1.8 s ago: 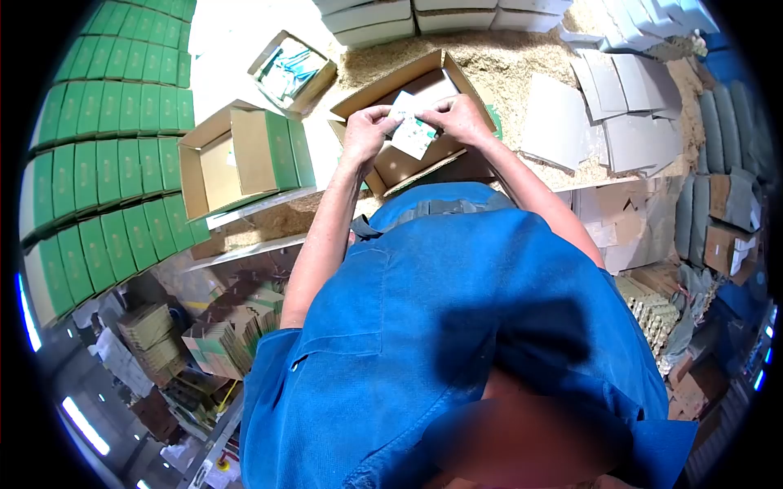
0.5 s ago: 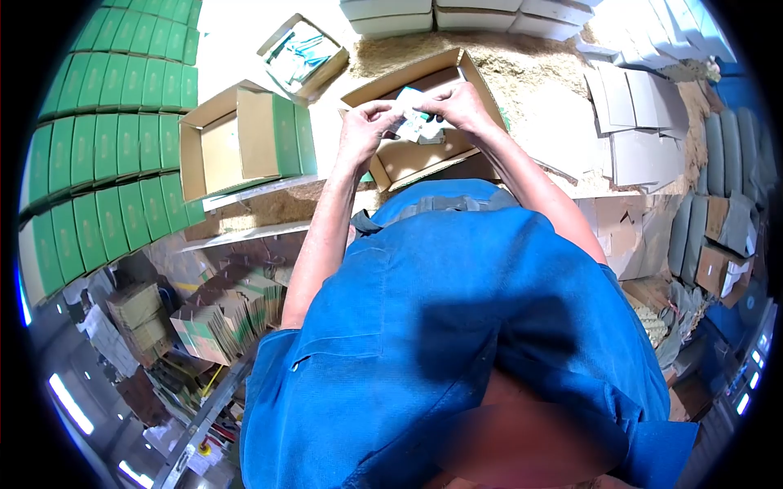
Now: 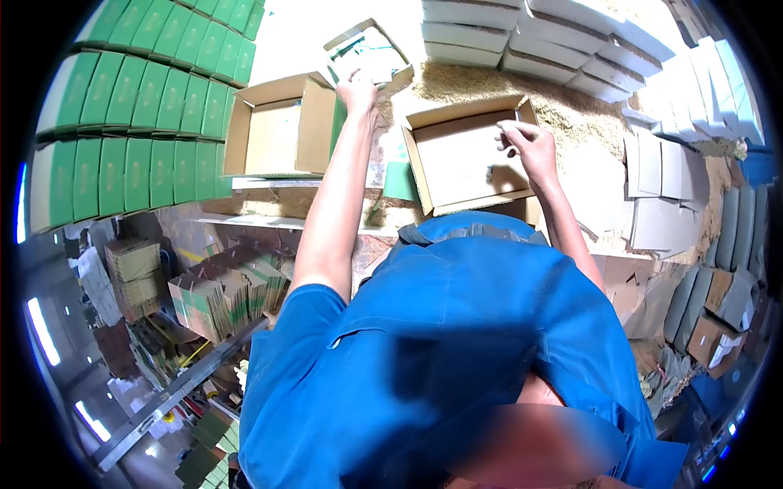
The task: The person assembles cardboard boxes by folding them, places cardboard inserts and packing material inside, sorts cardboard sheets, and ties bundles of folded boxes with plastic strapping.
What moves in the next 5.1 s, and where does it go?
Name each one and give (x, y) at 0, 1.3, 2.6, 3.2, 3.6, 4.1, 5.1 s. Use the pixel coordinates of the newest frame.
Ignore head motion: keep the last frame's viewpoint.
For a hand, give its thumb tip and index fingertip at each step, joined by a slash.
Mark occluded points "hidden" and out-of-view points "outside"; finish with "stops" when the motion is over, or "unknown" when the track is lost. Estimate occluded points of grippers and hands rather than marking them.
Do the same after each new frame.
green and brown cardboard box: (471, 153) (467, 156) (251, 146) (262, 141) (274, 142) (274, 140) (277, 136)
printed QR code card: (519, 127) hidden (268, 152) stops
left hand: (371, 72)/(365, 67) (437, 173)/(425, 140) (209, 161)/(223, 159) (226, 146)/(242, 144) (237, 155)/(252, 155) (240, 157)/(255, 155) (224, 173)/(234, 159)
right hand: (505, 127)/(499, 128) (512, 158)/(512, 142) (300, 142)/(311, 133) (286, 142)/(326, 152) (302, 141)/(331, 145) (312, 140)/(336, 142) (510, 162)/(524, 149)

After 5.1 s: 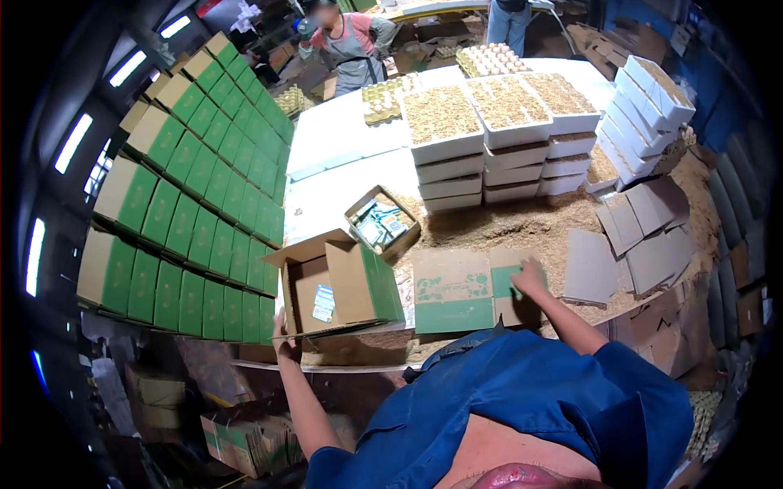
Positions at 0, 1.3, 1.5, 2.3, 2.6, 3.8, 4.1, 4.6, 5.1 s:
green and brown cardboard box: (472, 291) (500, 283) (499, 254) (490, 280) (494, 287) (489, 275) (492, 280) (489, 273) (491, 282)
left hand: (278, 316)/(286, 306) (435, 326)/(435, 328) (436, 306)/(433, 303) (416, 283)/(419, 280) (421, 298)/(424, 298) (456, 306)/(462, 263) (468, 326)/(469, 296) (469, 291)/(436, 255) (464, 290)/(450, 259)
right hand: (510, 277)/(519, 262) (569, 254)/(572, 250) (585, 234)/(583, 232) (564, 236)/(568, 229) (570, 258)/(571, 239) (512, 229)/(534, 213) (508, 251)/(510, 244) (519, 231)/(518, 217) (541, 293)/(539, 266)

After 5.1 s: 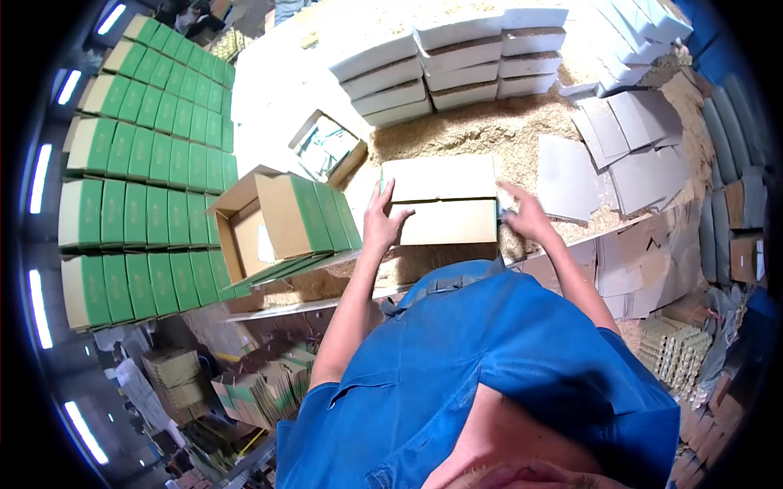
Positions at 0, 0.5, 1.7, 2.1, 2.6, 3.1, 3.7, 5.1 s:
green and brown cardboard box: (440, 202) (440, 205) (440, 205) (439, 205) (439, 205) (441, 203) (403, 214) (426, 194)
white foam tray filled with husks: (535, 12) (535, 12) (535, 12) outside (545, 13) (568, 72) (464, 193) (422, 204)
left hand: (412, 213)/(392, 179) (366, 184)/(377, 183) (400, 221)/(396, 209) (399, 221)/(395, 210) (399, 221)/(395, 209) (398, 220)/(394, 207) (398, 215)/(395, 205) (398, 217)/(382, 199)
right hand: (504, 212)/(500, 180) (491, 178)/(508, 143) (554, 26)/(563, 35) outside/(555, 9) (593, 30)/(589, 36) (616, 99)/(605, 90) (500, 148)/(492, 143) (451, 165)/(453, 164)

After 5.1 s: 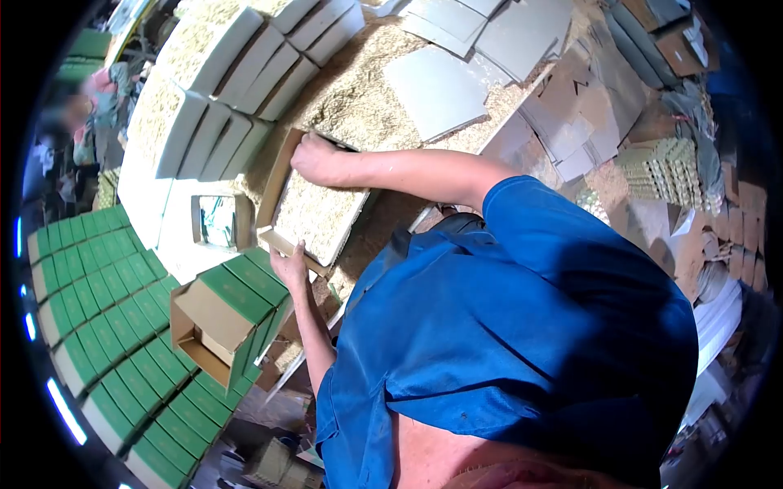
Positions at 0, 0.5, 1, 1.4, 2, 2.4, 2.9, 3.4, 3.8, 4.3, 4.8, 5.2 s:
white foam tray filled with husks: (317, 211) (334, 194) (334, 194) (334, 194) (334, 194) (334, 194) hidden hidden hidden hidden hidden hidden
flat cardboard insert sheet: (436, 92) (436, 92) (436, 92) (434, 87) (423, 68) (348, 101) (317, 195) (326, 189) (313, 198) (317, 209) (330, 200) (330, 200)
printed QR code card: hidden hidden hidden hidden hidden hidden hidden hidden (213, 223) (199, 225) (318, 197) (318, 197)
left hand: (301, 242)/(279, 237) (302, 242)/(282, 238) (326, 249)/(305, 215) (326, 237)/(322, 223) (328, 235)/(322, 221) (257, 230)/(249, 224) (216, 227)/(218, 228) (218, 221)/(216, 229) (217, 220)/(218, 222) (198, 216)/(199, 218) (298, 203)/(280, 187) (291, 245)/(293, 235)
right hand: (307, 167)/(310, 163) (422, 113)/(400, 98) (467, 116)/(450, 100) (455, 122)/(441, 104) (456, 63)/(444, 60) (406, 59)/(403, 54) (339, 158)/(338, 151) (351, 148)/(351, 141) (333, 157)/(323, 139) (346, 189)/(334, 181) (344, 183)/(335, 181) (346, 134)/(341, 138)

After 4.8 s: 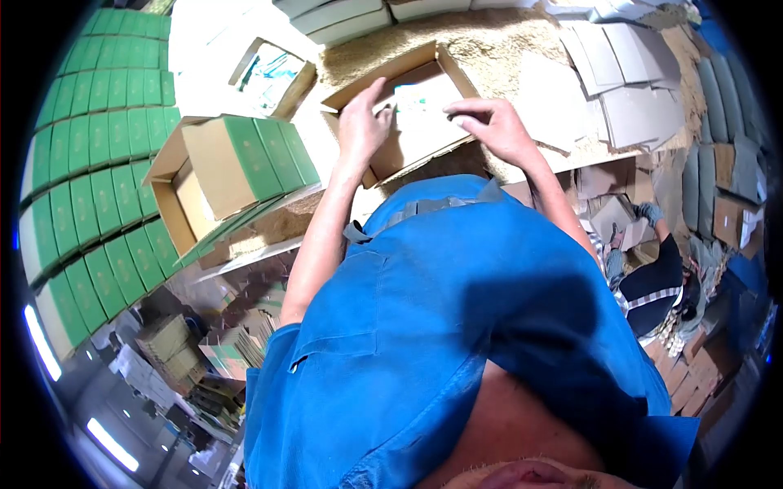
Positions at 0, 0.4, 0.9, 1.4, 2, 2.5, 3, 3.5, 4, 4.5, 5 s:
green and brown cardboard box: (401, 115) (410, 115) (392, 114) (396, 119) (404, 127) (436, 118) (375, 50) (203, 154) (193, 188) (195, 201) (202, 206)
left hand: (388, 108)/(382, 80) (342, 142)/(348, 133) (371, 138)/(349, 115) (367, 144)/(348, 118) (360, 141)/(367, 141) (382, 131)/(377, 112) (189, 240)/(172, 227) (165, 228)/(179, 218) (154, 229)/(178, 219) (161, 222)/(178, 218) (159, 220)/(175, 211)
right hand: (459, 122)/(450, 113) (470, 80)/(459, 80) (432, 115)/(445, 88) (430, 119)/(440, 104) (463, 127)/(460, 127) (495, 117)/(481, 115) (453, 53)/(423, 57) (205, 120)/(213, 121) (196, 185)/(240, 163) (196, 193)/(244, 167) (192, 81)/(178, 79)

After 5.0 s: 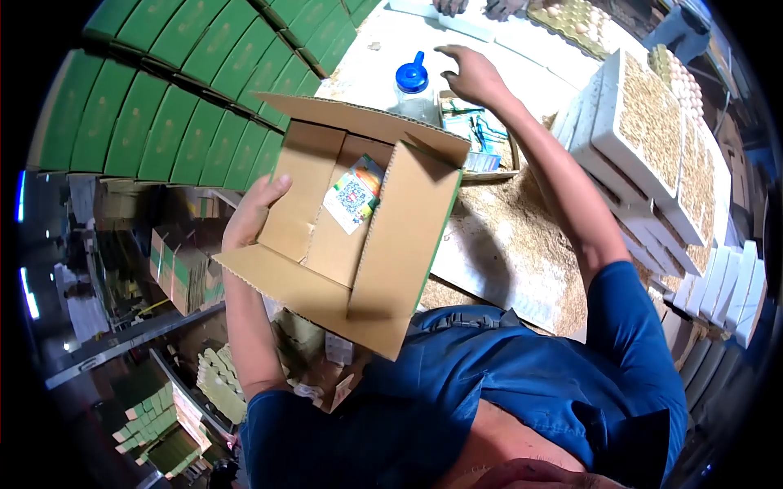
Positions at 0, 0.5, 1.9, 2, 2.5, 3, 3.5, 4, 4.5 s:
green and brown cardboard box: (349, 214) (371, 194) (441, 172) stops
clear bottle with blue lid: (416, 95) hidden (299, 391) (326, 407) (353, 370) (344, 326) (375, 243) (376, 219) (364, 212)
left hand: (291, 176)/(308, 178) (281, 169)/(302, 161) (325, 357)/(350, 335) (325, 380)/(350, 358) (337, 370)/(345, 358) (333, 333)/(347, 326) (381, 343)/(379, 339) (376, 345)/(377, 344) (372, 343)/(373, 340)
right hand: (449, 71)/(439, 47) (428, 78)/(415, 67) (363, 437)/(352, 407) (356, 402)/(366, 405) (359, 388)/(375, 382) (340, 337)/(338, 316) (367, 241)/(374, 240) (370, 212)/(373, 215) (367, 220)/(373, 217)

